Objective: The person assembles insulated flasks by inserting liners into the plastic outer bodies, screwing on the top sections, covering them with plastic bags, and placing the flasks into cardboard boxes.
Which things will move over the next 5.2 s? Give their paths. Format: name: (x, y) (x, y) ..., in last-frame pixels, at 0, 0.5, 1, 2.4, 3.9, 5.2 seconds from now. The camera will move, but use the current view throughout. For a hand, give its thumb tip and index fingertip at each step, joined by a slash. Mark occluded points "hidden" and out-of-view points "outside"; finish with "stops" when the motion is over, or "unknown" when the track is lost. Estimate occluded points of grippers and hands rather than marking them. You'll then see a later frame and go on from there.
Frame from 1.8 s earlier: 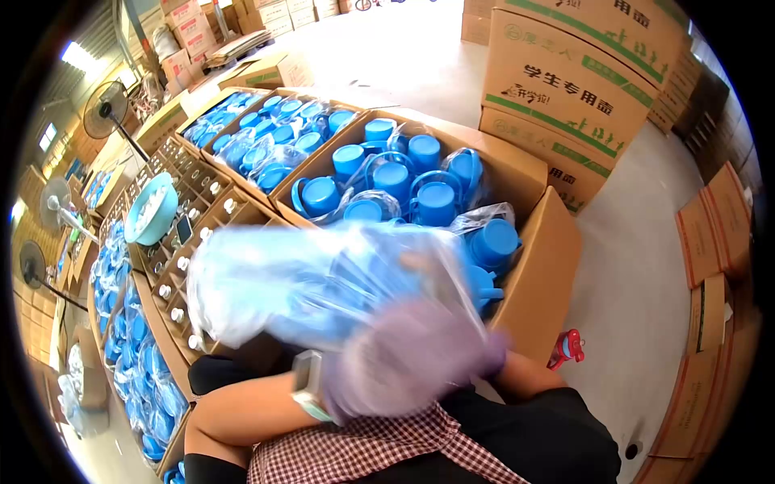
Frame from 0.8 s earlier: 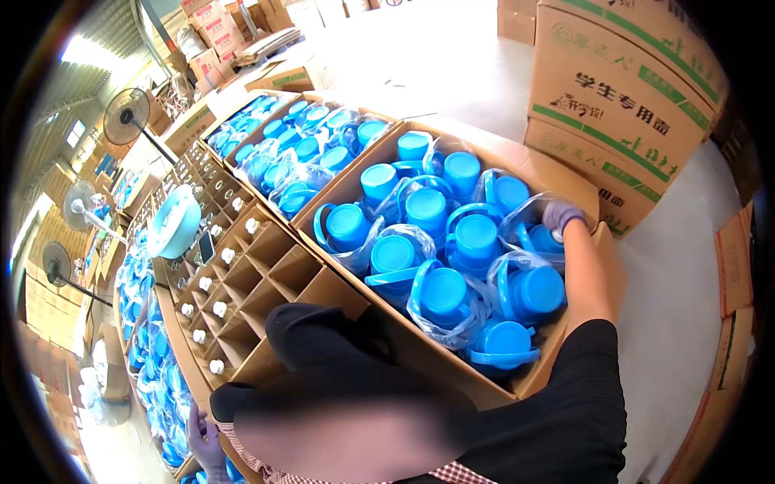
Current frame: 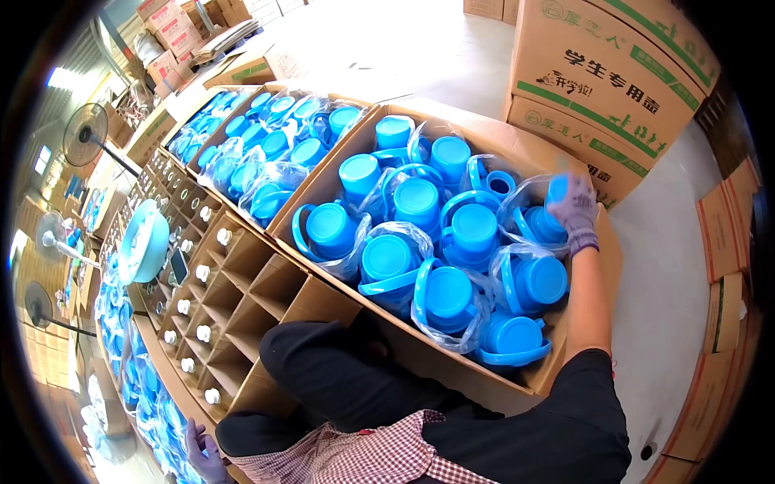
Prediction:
blue flask body with handles: (490, 206) (492, 195) (505, 187) (223, 402) (208, 400) (224, 400)
blue flask top section: (498, 186) (500, 181) (501, 83) (168, 371) (159, 367) (158, 370)
clear plastic bag: (483, 173) (489, 182) (508, 216) (254, 446) (247, 423) (247, 423)
left hand: (206, 439)/(188, 419) (206, 446)/(187, 427) (187, 429)/(168, 410) (159, 386)/(171, 358) (149, 430)/(146, 391) (132, 366)/(134, 354)
right hand: (550, 201)/(568, 170) (459, 163)/(465, 158) (513, 94)/(459, 47) (260, 464)/(244, 470) (178, 368)/(169, 339) (137, 353)/(147, 359)

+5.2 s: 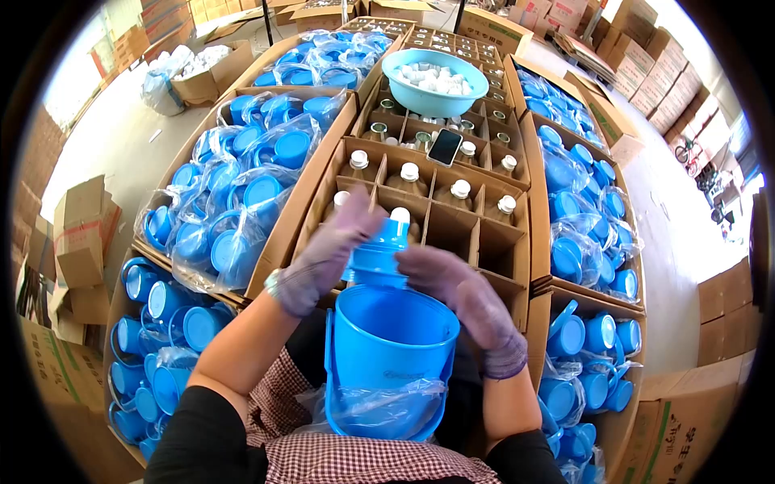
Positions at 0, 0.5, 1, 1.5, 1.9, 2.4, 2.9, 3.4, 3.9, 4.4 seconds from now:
blue flask body with handles: (387, 363) (387, 363) (387, 363) (387, 363) (387, 363) (387, 363) (387, 363) (378, 386) stops
blue flask top section: (380, 254) (390, 264) (273, 203) (208, 257) (254, 226) (265, 197) (396, 260) (395, 290) (398, 287) (398, 294)
silver glass liner with white stopper: (326, 266) (326, 266) (326, 266) (320, 238) (414, 120) (394, 261) (388, 319) hidden hidden hidden
left hand: (375, 210)/(377, 190) (379, 221)/(382, 232) (228, 198)/(265, 184) (151, 251)/(209, 218) (194, 158)/(293, 164) (211, 159)/(309, 155) (373, 216)/(416, 228) (377, 264)/(410, 248) (365, 266)/(406, 244) (369, 275)/(399, 252)
right hand: (467, 279)/(413, 252) (414, 263)/(415, 243) (354, 201)/(351, 155) (327, 231)/(322, 187) outside (389, 172)/(396, 177) (476, 234)/(473, 226) (404, 270)/(413, 214) (394, 281)/(415, 221) (410, 301)/(425, 233)

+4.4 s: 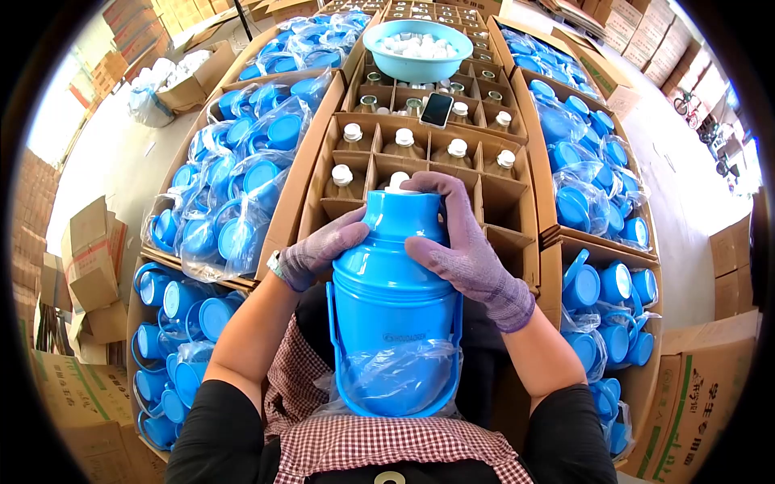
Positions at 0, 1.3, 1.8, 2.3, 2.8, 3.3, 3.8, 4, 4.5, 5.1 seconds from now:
blue flask body with handles: (395, 351) (387, 425) (366, 455) (387, 448) (396, 410) (393, 457) (405, 454) (318, 356) (251, 291) (363, 261)
blue flask top section: (397, 244) (415, 459) outside outside (447, 456) outside outside (98, 309) (88, 339) (154, 244)
clear plastic bag: (397, 378) (350, 450) (330, 463) (346, 437) (351, 404) (364, 465) (375, 469) (410, 433) (380, 323) (499, 314)
left hand: (364, 226)/(397, 208) (308, 408)/(299, 300) outside/(351, 384) outside/(354, 446) outside/(370, 443) outside/(380, 429) outside/(330, 415) (142, 400)/(168, 373) (136, 343)/(159, 374) (171, 332)/(205, 328)
right hand: (406, 245)/(416, 180) outside outside outside/(442, 460) (478, 407)/(502, 355) outside outside (574, 402)/(594, 361) (481, 470)/(456, 389) (496, 387)/(474, 344)

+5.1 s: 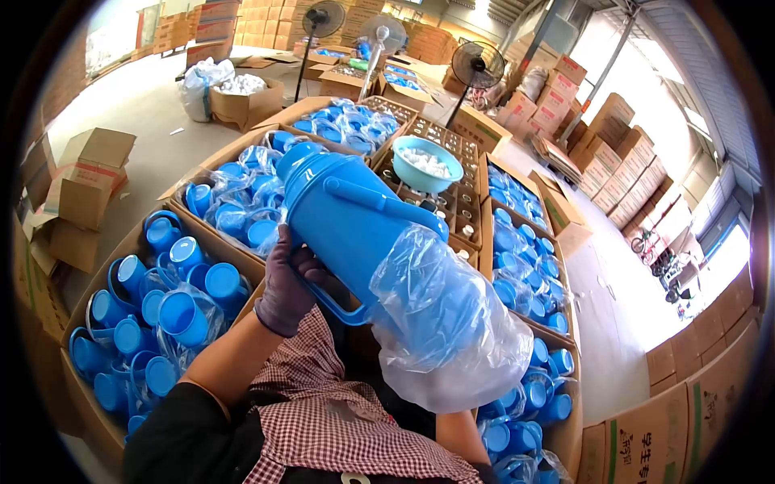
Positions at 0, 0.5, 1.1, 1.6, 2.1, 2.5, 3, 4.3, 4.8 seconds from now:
blue flask body with handles: (387, 254) (368, 263) (344, 264) (363, 308) (392, 366) (394, 367) (395, 372) (381, 405) (478, 419)
blue flask top section: (310, 179) (293, 189) (279, 185) (332, 230) (379, 413) (370, 411) (361, 399) (448, 429) (505, 464)
clear plastic bag: (448, 321) (436, 318) (403, 314) (410, 366) (406, 331) (419, 348) (410, 360) (396, 379) (524, 429)
silver glass liner with white stopper: hidden hidden hidden (320, 197) (376, 452) (356, 439) (339, 410) hidden (527, 470)
left hand: (277, 229)/(310, 236) (271, 228)/(285, 247) (253, 232)/(262, 257) (295, 276)/(313, 277) (300, 371)/(327, 338) (349, 335)/(355, 343) (340, 356)/(349, 359) (499, 338)/(500, 326) (558, 469)/(571, 462)
right hand: (451, 335)/(437, 316) (441, 324)/(425, 308) (421, 329)/(409, 313) (515, 416)/(510, 415) (438, 362)/(416, 337) (434, 399)/(418, 368) (440, 416)/(428, 383) (457, 462)/(493, 418) (489, 461)/(536, 440)

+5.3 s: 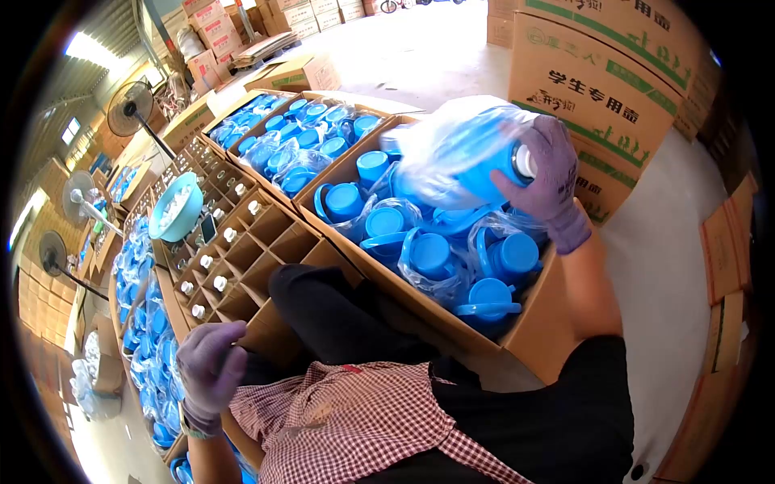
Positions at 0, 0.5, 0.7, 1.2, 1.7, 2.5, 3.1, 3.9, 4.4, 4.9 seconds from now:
blue cup cap: (446, 157) (446, 157) (446, 157) (446, 157) (454, 151) (468, 140) (482, 173) hidden hidden hidden
blue flask body with handles: (458, 157) (484, 169) (485, 163) hidden hidden (445, 178) (445, 178) hidden hidden hidden
blue flask top section: (511, 157) (494, 137) (492, 128) hidden hidden (467, 177) hidden hidden hidden hidden
clear plastic bag: (446, 151) (478, 167) (478, 162) hidden hidden (449, 179) hidden hidden hidden hidden
silver glass liner with white stopper: (526, 160) (497, 119) hidden hidden hidden (471, 170) hidden hidden hidden hidden
blue flask body with handles: (446, 181) (446, 181) (446, 181) (446, 181) (446, 181) (446, 181) (431, 162) (284, 137) (218, 336) (256, 351)
blue flask top section: hidden hidden hidden hidden hidden (433, 155) (416, 139) (177, 132) (164, 322) (192, 302)
clear plastic bag: hidden hidden hidden hidden hidden (419, 136) (423, 133) (229, 147) (178, 336) (225, 365)
left hand: (242, 352)/(236, 327) (244, 325)/(241, 314) (258, 320)/(258, 307) (222, 336)/(219, 325) (210, 359)/(206, 353) (197, 362)/(197, 361) (200, 367)/(198, 364) (245, 308)/(217, 271) (149, 351)/(133, 333) (200, 358)/(201, 343)
right hand: (502, 167)/(512, 127) (502, 138)/(484, 120) (502, 127)/(480, 114) (460, 150)/(454, 137) (440, 152)/(445, 139) (467, 143)/(474, 116) (406, 139)/(424, 140) (242, 90)/(265, 101) (275, 289)/(263, 272) (190, 273)/(186, 292)

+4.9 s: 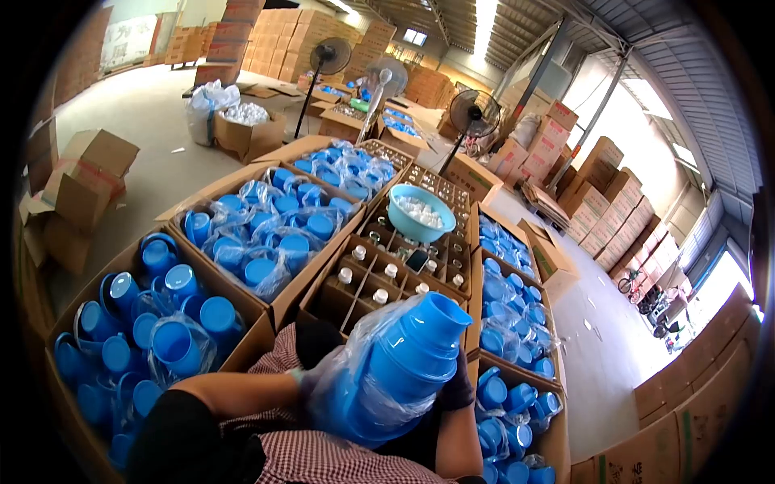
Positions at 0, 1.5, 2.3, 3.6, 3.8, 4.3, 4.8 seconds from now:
blue flask body with handles: (369, 387) (392, 349) (395, 335) (428, 317) (403, 340) (378, 355) (378, 355)
blue flask top section: (424, 333) (400, 308) (404, 298) (397, 312) (402, 309) (399, 279) (359, 277)
clear plastic bag: (363, 375) (392, 364) (398, 377) (393, 373) stops
left hand: (350, 336)/(355, 323) (367, 345)/(397, 325) (368, 347)/(397, 352) (425, 262)/(418, 245) (382, 279)/(386, 290) (401, 258)/(400, 266) (352, 247)/(371, 261)
right hand: (451, 326)/(428, 321) (416, 345)/(413, 349) (427, 333)/(405, 334) (424, 304)/(415, 299) (432, 312)/(439, 295) (432, 275)/(426, 264) (458, 296)/(472, 282)

